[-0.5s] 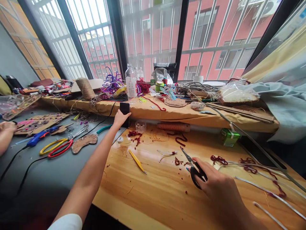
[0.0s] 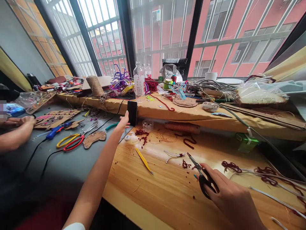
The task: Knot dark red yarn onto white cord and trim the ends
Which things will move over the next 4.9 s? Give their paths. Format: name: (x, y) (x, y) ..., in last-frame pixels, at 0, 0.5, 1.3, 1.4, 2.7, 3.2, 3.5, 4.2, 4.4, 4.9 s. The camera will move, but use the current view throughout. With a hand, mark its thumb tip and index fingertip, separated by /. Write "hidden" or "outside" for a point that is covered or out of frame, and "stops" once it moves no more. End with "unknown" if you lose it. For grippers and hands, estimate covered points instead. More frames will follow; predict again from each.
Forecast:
black-handled scissors: (203, 174) (199, 174) (227, 166) (224, 165) (197, 170) (197, 170) (195, 171) (199, 171) stops
short white cord with dark red yarn knot: (175, 156) (175, 156) (175, 156) (180, 157) (182, 153) (183, 155) stops
right hand: (204, 176)/(202, 164) (203, 176)/(200, 166) (217, 165)/(216, 152) (215, 165)/(213, 152) (201, 174)/(198, 159) (200, 174)/(199, 158) (200, 176)/(197, 160) (203, 174)/(202, 160) (202, 174)/(200, 162) (204, 174)/(202, 159)

